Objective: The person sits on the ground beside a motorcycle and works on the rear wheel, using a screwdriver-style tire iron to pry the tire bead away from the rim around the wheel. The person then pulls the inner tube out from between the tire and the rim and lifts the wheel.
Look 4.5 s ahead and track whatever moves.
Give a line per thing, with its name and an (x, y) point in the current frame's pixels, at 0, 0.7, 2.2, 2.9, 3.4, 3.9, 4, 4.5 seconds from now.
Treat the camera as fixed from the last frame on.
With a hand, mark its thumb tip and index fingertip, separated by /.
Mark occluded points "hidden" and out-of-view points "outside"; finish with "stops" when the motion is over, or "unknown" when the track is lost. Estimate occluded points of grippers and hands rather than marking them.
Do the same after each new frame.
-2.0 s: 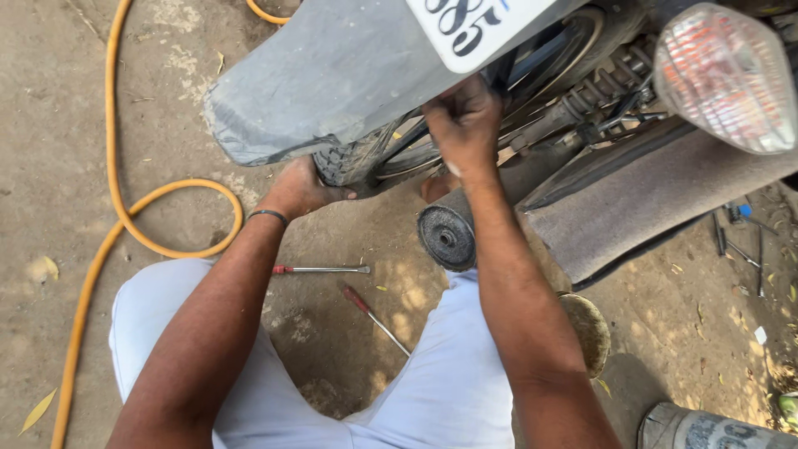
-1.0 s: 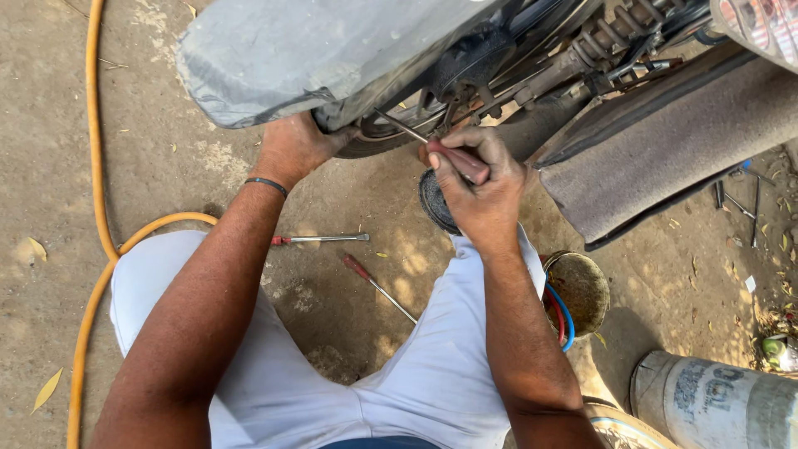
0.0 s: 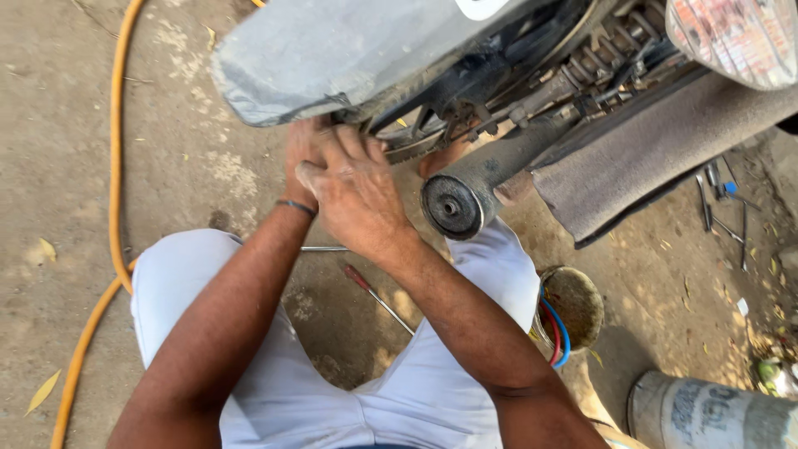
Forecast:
screwdriver-style tire iron with dark red handle: (370, 171) (323, 176) (351, 168) (339, 172) (366, 181) (406, 136) (405, 138) (358, 168)
motorcycle rear wheel with black tire: (461, 81) (456, 85) (456, 94) (470, 87) (438, 95) (451, 100) (444, 99) (441, 91)
left hand: (367, 137)/(336, 130) (368, 147)/(336, 122) (366, 151)/(331, 121) (352, 180)/(358, 189) (392, 170)/(392, 183) (424, 123)/(420, 135) (429, 129)/(427, 139) (384, 169)/(370, 167)
right hand: (326, 185)/(312, 177) (225, 259)/(218, 240) (281, 200)/(275, 165) (457, 139)/(472, 109) (425, 98)/(443, 101) (441, 102)/(464, 106) (437, 99)/(459, 94) (435, 85)/(452, 82)

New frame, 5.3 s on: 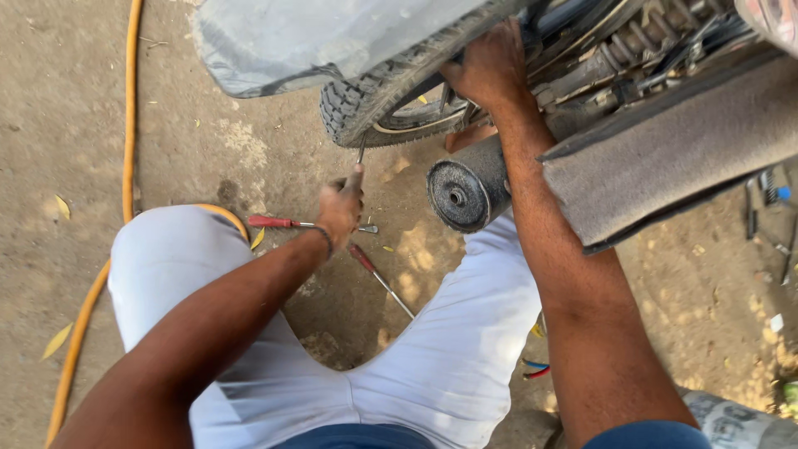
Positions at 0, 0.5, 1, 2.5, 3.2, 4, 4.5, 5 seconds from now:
screwdriver-style tire iron with dark red handle: (358, 168) (340, 155) (357, 157) hidden (356, 162) (344, 149) (358, 143) (416, 107)
motorcycle rear wheel with black tire: (455, 69) (470, 75) (468, 76) (480, 105) (466, 74) (478, 83) (474, 81) (488, 93)
left hand: (362, 161)/(364, 193) (356, 151)/(338, 176) (369, 145)/(360, 171) (443, 97)/(438, 105) (368, 165)/(354, 174) (356, 143)/(341, 173) (375, 127)/(364, 144) (431, 103)/(434, 122)
right hand: (435, 62)/(464, 16) (473, 72)/(490, 72) (457, 54)/(471, 26) (501, 67)/(510, 46) (499, 29)/(520, 23) (532, 27)/(559, 5) (530, 21)/(552, 10) (532, 17)/outside

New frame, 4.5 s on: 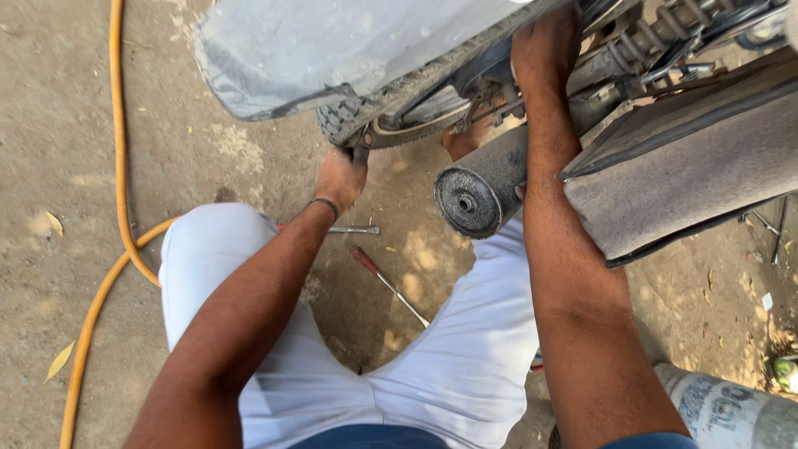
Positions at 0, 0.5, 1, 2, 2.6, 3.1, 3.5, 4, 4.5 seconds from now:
screwdriver-style tire iron with dark red handle: (358, 143) (420, 108) (394, 128) (354, 159) (360, 146) (381, 136) (406, 126) (402, 135) (387, 144)
motorcycle rear wheel with black tire: (474, 75) (487, 87) (491, 108) (466, 66) (468, 76) (471, 81) (479, 92) (469, 79) (476, 58)
left hand: (376, 127)/(364, 144) (436, 104)/(438, 123) (463, 91)/(459, 102) (358, 157)/(354, 193) (371, 134)/(363, 173) (397, 124)/(393, 156) (427, 106)/(433, 132) (442, 135)/(440, 127) (411, 166)/(409, 168)
right hand: (532, 13)/(554, 1) (533, 8)/outside (497, 41)/(509, 22) (500, 27)/outside (474, 30)/(489, 1) (510, 12)/outside (510, 15)/outside (523, 26)/outside (524, 8)/outside

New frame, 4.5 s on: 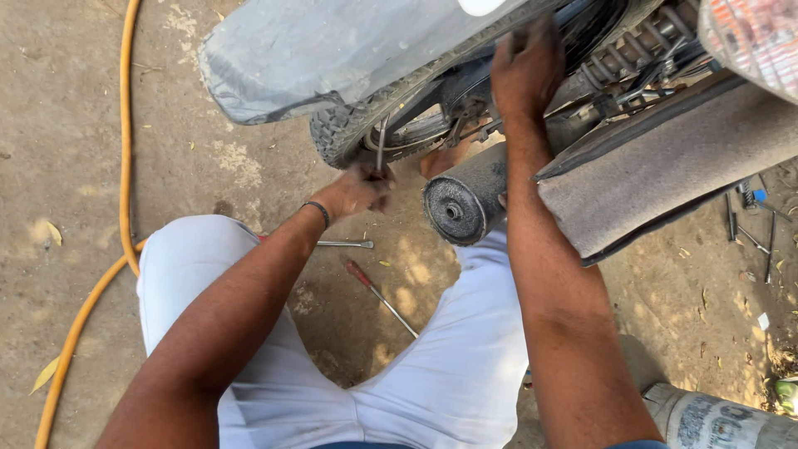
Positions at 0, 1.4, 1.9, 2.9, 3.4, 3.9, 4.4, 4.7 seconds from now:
screwdriver-style tire iron with dark red handle: (379, 160) (365, 164) (395, 133) (382, 145) (406, 140) (352, 176) (352, 177) (351, 169)
motorcycle rear wheel with black tire: (464, 81) (453, 104) (469, 99) (462, 87) (463, 84) (455, 88) stops
left hand: (403, 180)/(400, 182) (374, 147)/(369, 187) (414, 131)/(409, 159) (385, 162)/(390, 159) (417, 169)/(418, 165) (357, 179)/(352, 200) (352, 180)/(351, 208) (352, 169)/(351, 201)
right hand: (506, 36)/(527, 24) (422, 120)/(449, 105) (494, 29)/(505, 25) (491, 26)/(513, 19) (493, 31)/(516, 14) (483, 24)/(507, 16) (477, 35)/(501, 31) (506, 35)/(522, 11)

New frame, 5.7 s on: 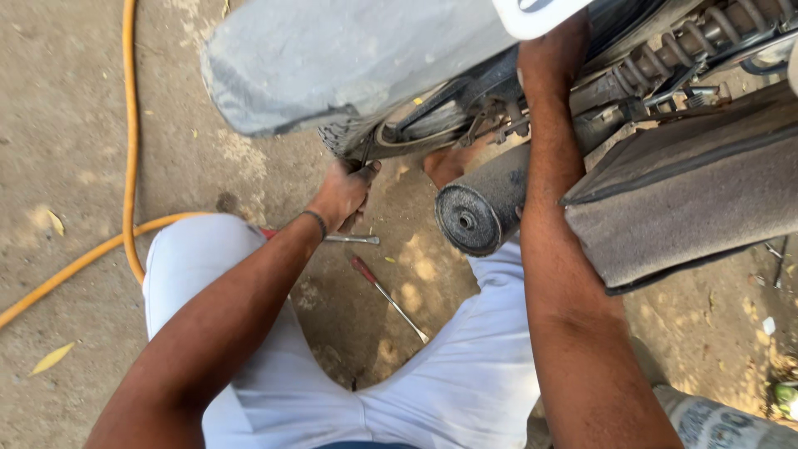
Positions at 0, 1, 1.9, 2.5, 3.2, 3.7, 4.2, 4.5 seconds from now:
screwdriver-style tire iron with dark red handle: (364, 157) (407, 146) (418, 135) (371, 182) (366, 174) (348, 282) stops
motorcycle rear wheel with black tire: (480, 87) (487, 96) (476, 88) (470, 83) (464, 91) (464, 87) (468, 85) (476, 83)
left hand: (379, 162)/(368, 188) (431, 147)/(432, 149) (402, 146)/(398, 139) (360, 177)/(360, 208) (365, 165)/(353, 202) (321, 142)/(321, 156) (323, 72)/(333, 65) (314, 79)/(339, 81)
right hand: (539, 3)/outside (541, 17)/(569, 4) (506, 23)/(516, 14) (502, 20)/(525, 9) (489, 49)/(512, 25) (490, 33)/(501, 40) (480, 20)/(494, 7) (477, 26)/(502, 7)

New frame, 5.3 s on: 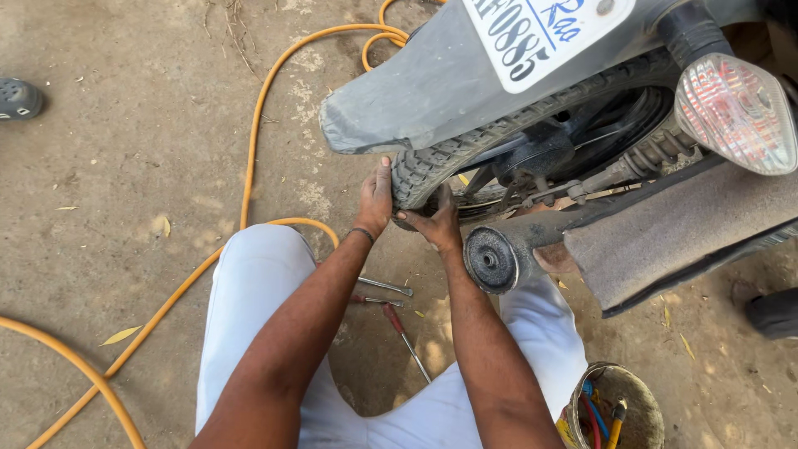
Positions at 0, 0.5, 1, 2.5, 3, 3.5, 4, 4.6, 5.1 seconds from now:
left hand: (385, 148)/(405, 154) (380, 177)/(384, 180) (427, 262)/(427, 262) (442, 225)/(443, 212) (431, 210)/(432, 197) (456, 211)/(456, 200) (437, 209)/(432, 201) (449, 210)/(448, 196) (457, 217)/(453, 213)
right hand: (396, 216)/(430, 179) (399, 227)/(418, 202) (403, 233)/(417, 211) (411, 207)/(417, 192) (412, 210)/(420, 195) (412, 215)/(423, 202) (407, 214)/(419, 201) (404, 220)/(418, 209) (425, 217)/(454, 208)

